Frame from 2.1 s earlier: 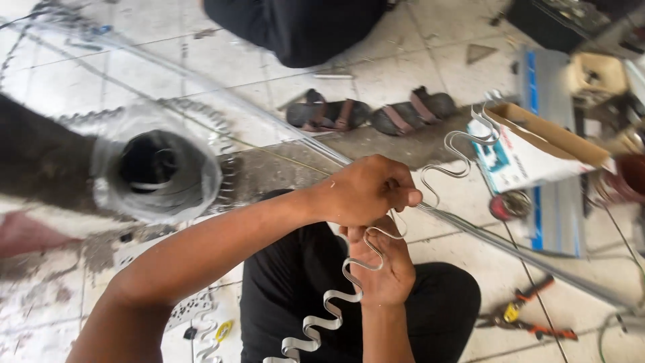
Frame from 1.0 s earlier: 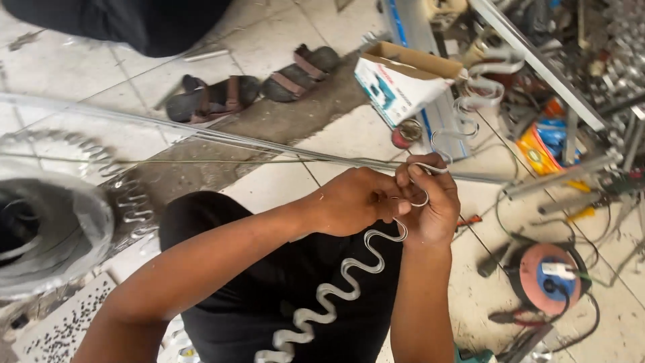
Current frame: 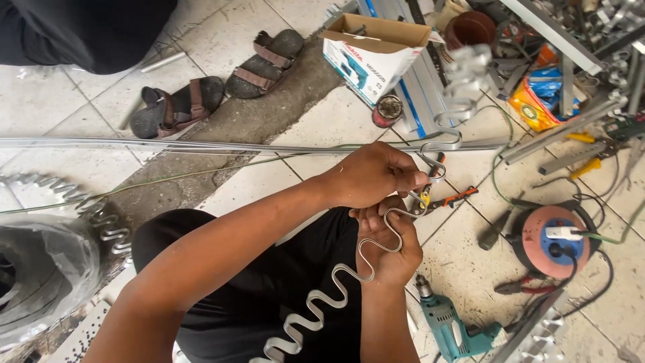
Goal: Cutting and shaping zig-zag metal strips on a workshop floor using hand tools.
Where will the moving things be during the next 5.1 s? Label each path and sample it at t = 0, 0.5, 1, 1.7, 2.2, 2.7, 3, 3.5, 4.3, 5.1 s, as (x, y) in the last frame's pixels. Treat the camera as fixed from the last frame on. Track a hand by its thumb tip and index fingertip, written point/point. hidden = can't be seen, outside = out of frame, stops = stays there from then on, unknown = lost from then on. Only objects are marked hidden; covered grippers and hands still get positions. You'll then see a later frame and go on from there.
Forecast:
long zig-zag metal strip: (388, 227) (377, 250) (364, 234) (359, 249) (347, 256) (339, 261) (330, 247) (325, 243) (295, 233) (273, 237)
left hand: (419, 181)/(420, 188) (379, 232)/(374, 230) (394, 201)/(385, 207) (387, 217)/(379, 224) (410, 210)/(394, 216) (380, 225)/(365, 229) (389, 209)/(376, 215) (392, 199)/(377, 206) (360, 190)/(349, 197) (328, 201)/(323, 208)
right hand: (397, 214)/(386, 211) (408, 201)/(398, 198) (371, 227)/(365, 213) (415, 219)/(399, 211) (374, 240)/(372, 229) (400, 213)/(400, 207) (382, 238)/(385, 216) (358, 226)/(364, 211) (347, 233)/(338, 211) (357, 193)/(345, 188)

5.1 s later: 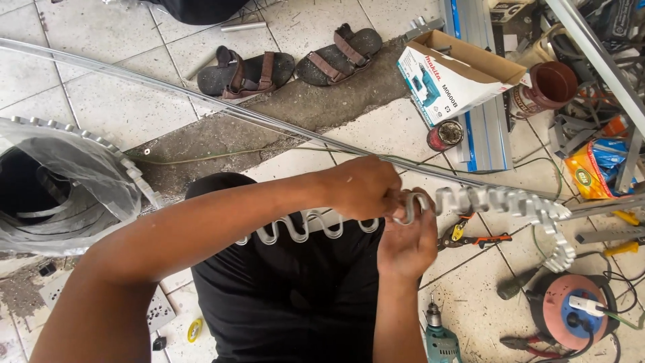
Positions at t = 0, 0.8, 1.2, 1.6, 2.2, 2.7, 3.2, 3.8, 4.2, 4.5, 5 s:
long zig-zag metal strip: (328, 227) (318, 218) (318, 208) (321, 201) (261, 200) (230, 216) (269, 176) (351, 154) (266, 168) (240, 169) (245, 177)
orange-handled tin snips: (464, 234) (464, 234) (464, 234) (464, 234) (464, 234) (464, 234) (464, 234) (453, 249) (450, 259) (468, 278) (352, 254)
left hand: (394, 207)/(384, 212) (357, 208)/(342, 204) (387, 196)/(372, 197) (403, 193)/(385, 193) (380, 209)/(374, 221) (339, 224)/(329, 198) (344, 176)/(349, 169) (328, 163)/(323, 155) (345, 158)/(338, 146) (344, 147)/(332, 142) (348, 188)/(341, 174)
right hand: (425, 208)/(412, 199) (379, 198)/(367, 201) (367, 230)/(361, 204) (362, 226)/(360, 197) (363, 238)/(389, 201) (341, 212)/(349, 195) (475, 249)/(493, 235) (443, 269)/(452, 259) (426, 276)/(470, 265) (457, 290)/(465, 283) (340, 312)/(341, 266)

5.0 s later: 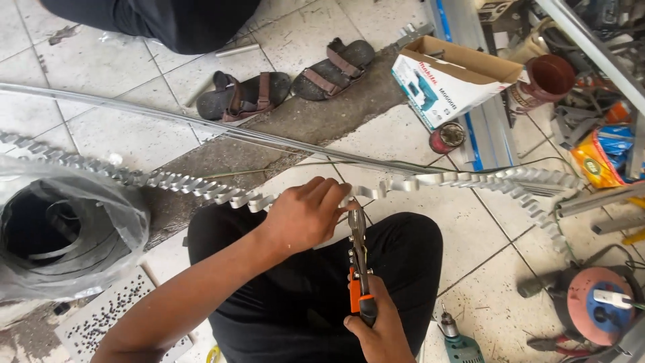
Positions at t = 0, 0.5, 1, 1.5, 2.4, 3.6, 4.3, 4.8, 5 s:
long zig-zag metal strip: (247, 200) (253, 204) (258, 202) (255, 196) (240, 195) (253, 194) (263, 188) (255, 178) (253, 178)
orange-handled tin snips: (359, 264) (356, 261) (346, 262) (339, 262) (341, 254) (350, 253) (496, 299) (448, 286) (448, 275)
left hand: (352, 201)/(344, 189) (354, 216)/(343, 210) (345, 221)/(336, 211) (342, 223)/(335, 215) (334, 213)/(326, 210) (342, 212)/(339, 218) (343, 211)/(339, 216) (351, 214)/(336, 215) (346, 209)/(336, 212)
right hand: (352, 325)/(349, 277) (344, 314)/(345, 276) (331, 311)/(333, 278) (325, 294)/(329, 275) (334, 294)/(339, 264) (340, 289)/(346, 272) (452, 314)/(494, 310) (427, 299)/(468, 294) (448, 245)/(481, 210)

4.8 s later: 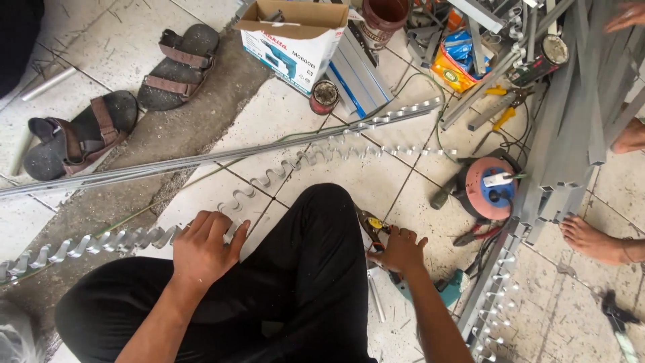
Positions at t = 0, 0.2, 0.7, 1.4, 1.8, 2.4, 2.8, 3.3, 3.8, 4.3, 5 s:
long zig-zag metal strip: (106, 242) (105, 242) (135, 220) (212, 225) (211, 225) (135, 239) (104, 237) (94, 236) (100, 233) (42, 245) outside
shorter zig-zag metal strip: (322, 156) (322, 156) (357, 130) (510, 51) (466, 86) (409, 128) (433, 137) (417, 151) (396, 164) (417, 147) (390, 150)
left hand: (247, 220)/(229, 229) (240, 216)/(229, 226) (238, 209)/(229, 215) (219, 218)/(210, 224) (219, 218)/(210, 227) (229, 220)/(220, 227) (231, 217)/(221, 226) (229, 216)/(218, 225) (231, 216)/(221, 224) (223, 209)/(222, 204) (232, 199)/(227, 173)
right hand: (366, 248)/(398, 224) (363, 193)/(376, 149) (347, 145)/(348, 141) (468, 55)/(475, 32) (457, 32)/(454, 30) (385, 134)/(387, 124) (428, 128)/(433, 117) (418, 144)/(421, 138) (401, 157)/(399, 155) (414, 136)/(424, 146) (247, 187)/(242, 193)

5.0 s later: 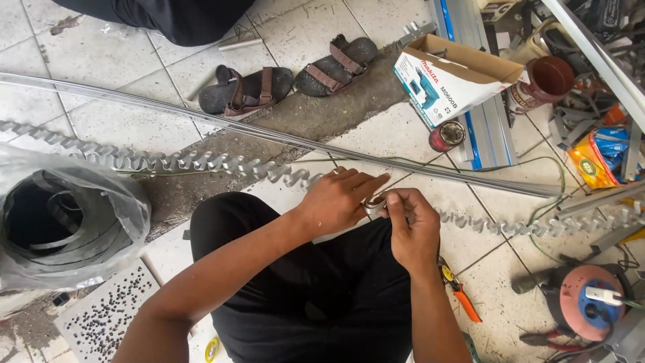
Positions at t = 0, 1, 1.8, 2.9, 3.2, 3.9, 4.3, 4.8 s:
long zig-zag metal strip: (192, 161) (234, 175) (218, 178) (201, 161) (199, 162) (218, 179) (243, 179) (232, 189)
left hand: (379, 199)/(384, 177) (367, 215)/(367, 206) (374, 216)/(373, 195) (366, 194)/(361, 167) (376, 190)/(373, 176) (439, 178)/(429, 165) (428, 197)/(422, 156) (484, 177)/(458, 165)
right hand: (394, 195)/(384, 199) (394, 212)/(393, 213) (407, 205)/(399, 209) (399, 187)/(392, 195) (406, 189)/(398, 199) (396, 179)/(402, 165) (459, 169)/(465, 170) (448, 181)/(453, 159)

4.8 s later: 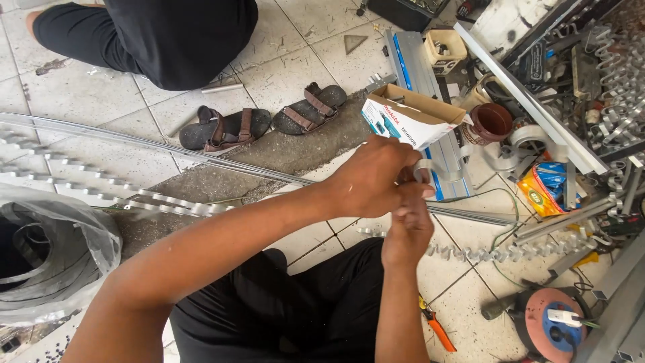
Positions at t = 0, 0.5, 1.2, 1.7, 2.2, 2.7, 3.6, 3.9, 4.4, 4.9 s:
long zig-zag metal strip: (212, 209) (215, 208) (266, 200) (267, 217) (283, 200) (263, 212) (252, 209) (326, 219) (346, 217) (337, 216)
left hand: (427, 194)/(407, 185) (422, 221)/(415, 176) (438, 212)/(440, 203) (409, 231)/(406, 212) (440, 224)/(439, 216) (406, 234)/(401, 211) (431, 219)/(426, 213) (428, 223)/(423, 206) (412, 220)/(410, 215) (414, 222)/(410, 209)
right hand: (404, 202)/(407, 184) (433, 208)/(430, 203) (412, 216)/(413, 201) (445, 215)/(436, 208) (411, 217)/(411, 204) (446, 214)/(436, 214) (390, 227)/(386, 231) (410, 217)/(411, 214) (443, 220)/(434, 204) (399, 218)/(396, 219)

